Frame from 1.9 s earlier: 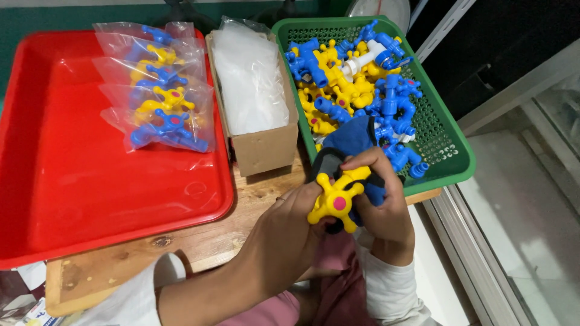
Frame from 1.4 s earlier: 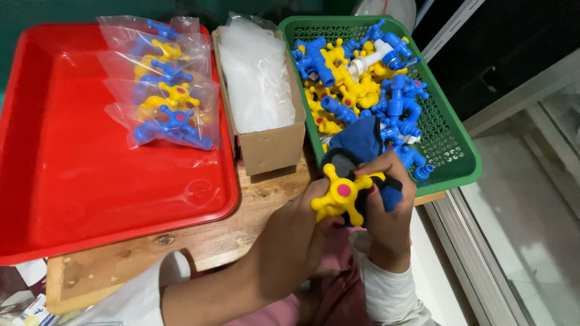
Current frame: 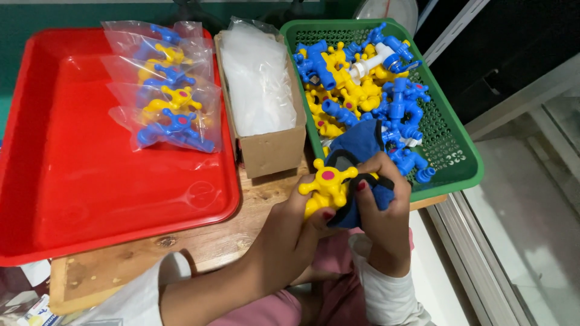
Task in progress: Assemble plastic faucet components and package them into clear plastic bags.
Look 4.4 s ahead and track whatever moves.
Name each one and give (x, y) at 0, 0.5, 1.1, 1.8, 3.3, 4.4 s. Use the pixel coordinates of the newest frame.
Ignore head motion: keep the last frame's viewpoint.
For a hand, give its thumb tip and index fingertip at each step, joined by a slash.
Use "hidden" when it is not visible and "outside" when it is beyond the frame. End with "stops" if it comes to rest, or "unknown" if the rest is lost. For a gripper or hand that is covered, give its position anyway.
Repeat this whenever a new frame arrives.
yellow plastic faucet: (329, 188) (331, 192) (328, 191) (337, 182) (307, 181) (314, 194)
left hand: (328, 207)/(332, 187) (334, 212)/(336, 192) (324, 204)/(329, 195) (339, 218)/(330, 170) (310, 181)/(308, 184) (305, 179)/(313, 201)
right hand: (361, 178)/(358, 178) (368, 183)/(363, 189) (362, 187)/(356, 181) (372, 168)/(360, 167) (352, 195)/(367, 191) (336, 201)/(335, 184)

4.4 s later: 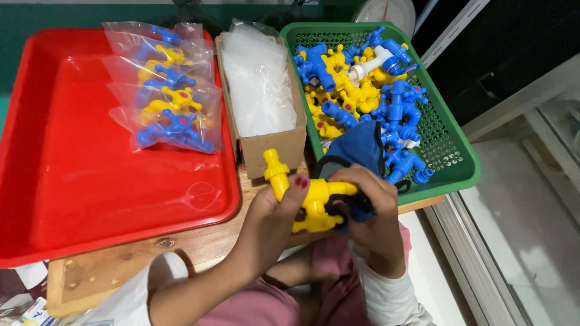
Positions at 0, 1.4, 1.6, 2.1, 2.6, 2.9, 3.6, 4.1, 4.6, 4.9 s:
yellow plastic faucet: (313, 194) (333, 216) (328, 213) (329, 207) (326, 202) (337, 225) (334, 227) (336, 233) (320, 182) (306, 197)
blue and grey cloth: (353, 161) (357, 163) (356, 165) (354, 166) (355, 164) (356, 169) (354, 170) (355, 173) (355, 176) (354, 171)
left hand: (303, 179)/(311, 200) (349, 271)/(347, 201) (346, 273)/(344, 202) (348, 231)/(342, 237) (280, 247)/(336, 230) (351, 248)/(349, 251) (347, 250)/(336, 267) (343, 261)/(333, 269) (266, 199)/(313, 164) (314, 190)/(309, 185)
right hand: (334, 200)/(333, 184) (360, 200)/(353, 192) (355, 189)/(349, 187) (347, 189)/(345, 189) (354, 200)/(342, 182) (386, 191)/(353, 201) (383, 199)/(354, 189) (387, 204)/(364, 202) (364, 199)/(357, 177) (348, 213)/(327, 187)

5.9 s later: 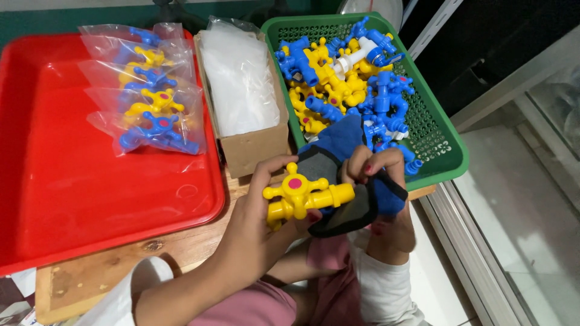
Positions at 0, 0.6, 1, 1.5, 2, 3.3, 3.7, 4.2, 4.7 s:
yellow plastic faucet: (299, 198) (332, 219) (309, 201) (334, 223) (308, 200) (292, 192) (310, 194) (321, 211) (329, 219)
blue and grey cloth: (339, 169) (337, 157) (338, 162) (338, 165) (342, 167) (352, 185) (340, 181) (333, 168) (328, 166)
left hand: (316, 221)/(295, 161) (331, 259)/(328, 185) (301, 227)/(303, 164) (336, 268)/(333, 198) (316, 214)/(311, 172) (274, 197)/(298, 172) (289, 212)/(309, 183) (307, 237)/(314, 196) (310, 250)/(315, 187)
right hand: (391, 212)/(372, 176) (359, 183)/(336, 190) (352, 202)/(338, 188) (362, 183)/(340, 192) (353, 196)/(341, 188) (345, 179)/(352, 163) (309, 209)/(319, 155) (339, 223)/(330, 167) (320, 244)/(334, 169)

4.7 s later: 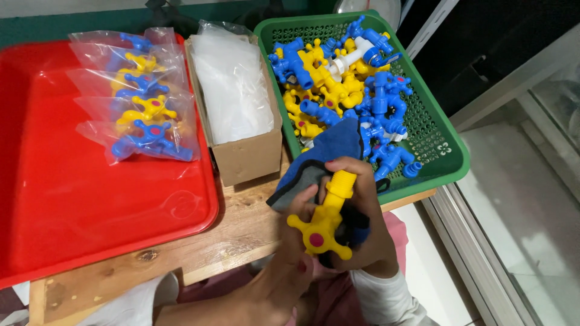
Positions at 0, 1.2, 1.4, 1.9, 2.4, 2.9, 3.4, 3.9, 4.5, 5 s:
yellow plastic faucet: (324, 222) (314, 212) (319, 210) (312, 206) (304, 205) (303, 199) (301, 197) (302, 192) (306, 196) (310, 196)
blue and grey cloth: (323, 168) (327, 172) (325, 168) (327, 170) (328, 172) (330, 194) (327, 195) (328, 192) (329, 182) (327, 162)
left hand: (302, 255)/(310, 190) (300, 216)/(310, 160) (298, 217)/(331, 169) (293, 210)/(324, 168) (263, 196)/(307, 163) (275, 193)/(305, 164) (272, 193)/(289, 158) (285, 208)/(273, 154) (286, 210)/(279, 168) (294, 203)/(290, 170)
right hand: (315, 247)/(329, 171) (317, 235)/(338, 170) (318, 225)/(343, 175) (308, 226)/(336, 180) (301, 239)/(327, 180) (296, 228)/(321, 167) (293, 224)/(326, 168) (296, 215)/(328, 164) (308, 224)/(332, 165) (331, 198)/(336, 165)

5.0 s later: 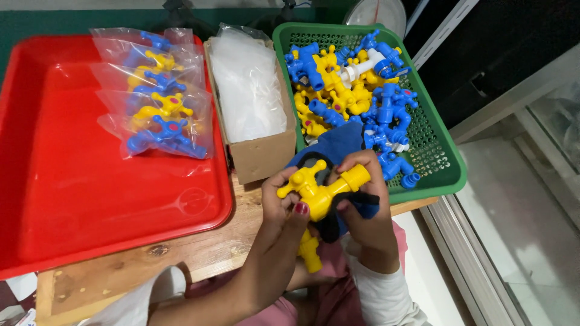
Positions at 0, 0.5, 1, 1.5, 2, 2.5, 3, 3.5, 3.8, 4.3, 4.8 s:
yellow plastic faucet: (317, 199) (325, 185) (323, 195) (334, 178) (332, 163) (324, 168) (322, 170) (316, 174) (311, 172) stops
blue and grey cloth: (335, 168) (343, 172) (341, 172) (346, 186) (344, 189) (342, 190) (341, 192) stops
left hand: (302, 205)/(297, 174) (341, 245)/(308, 163) (340, 263)/(308, 157) (329, 234)/(299, 155) (305, 198)/(293, 186) (289, 194)/(286, 198) (299, 196)/(283, 196) (299, 186)/(285, 174) (291, 184)/(288, 173) (293, 190)/(279, 165) (290, 185)/(276, 172)
right hand: (339, 201)/(343, 170) (359, 175)/(352, 167) (352, 176)/(344, 170) (372, 168)/(364, 166) (364, 173)/(367, 163) (361, 181)/(360, 167) (362, 178)/(355, 168) (356, 183)/(350, 170) (353, 185)/(346, 169) (350, 186)/(345, 168) (348, 188)/(344, 168)

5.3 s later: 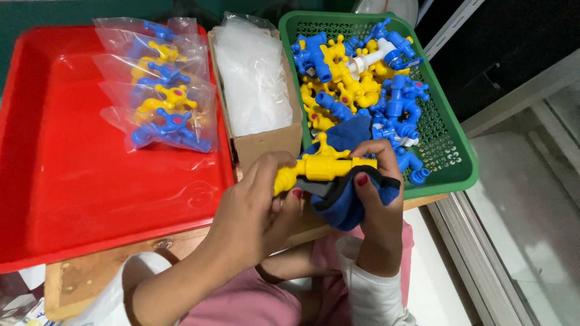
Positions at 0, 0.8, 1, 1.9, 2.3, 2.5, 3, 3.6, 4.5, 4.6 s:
yellow plastic faucet: (322, 167) (354, 193) (351, 194) (355, 189) (354, 188) (354, 189) (342, 184) (341, 191) (345, 196) (346, 200)
blue and grey cloth: (348, 186) (330, 159) (329, 159) (330, 163) stops
left hand: (297, 195)/(294, 167) (333, 249)/(333, 223) (333, 251)/(336, 217) (329, 233)/(342, 214) (321, 229)/(336, 212) (325, 232)/(340, 214) (313, 222)/(323, 206) (303, 228)/(319, 207) (314, 235)/(323, 212) (319, 239)/(325, 216)
right hand: (359, 173)/(356, 159) (384, 188)/(350, 180) (369, 186)/(349, 182) (379, 189)/(344, 181) (355, 211)/(340, 180) (380, 199)/(343, 180) (374, 188)/(335, 177) (357, 193)/(337, 180) (363, 188)/(335, 172) (358, 197)/(337, 174)

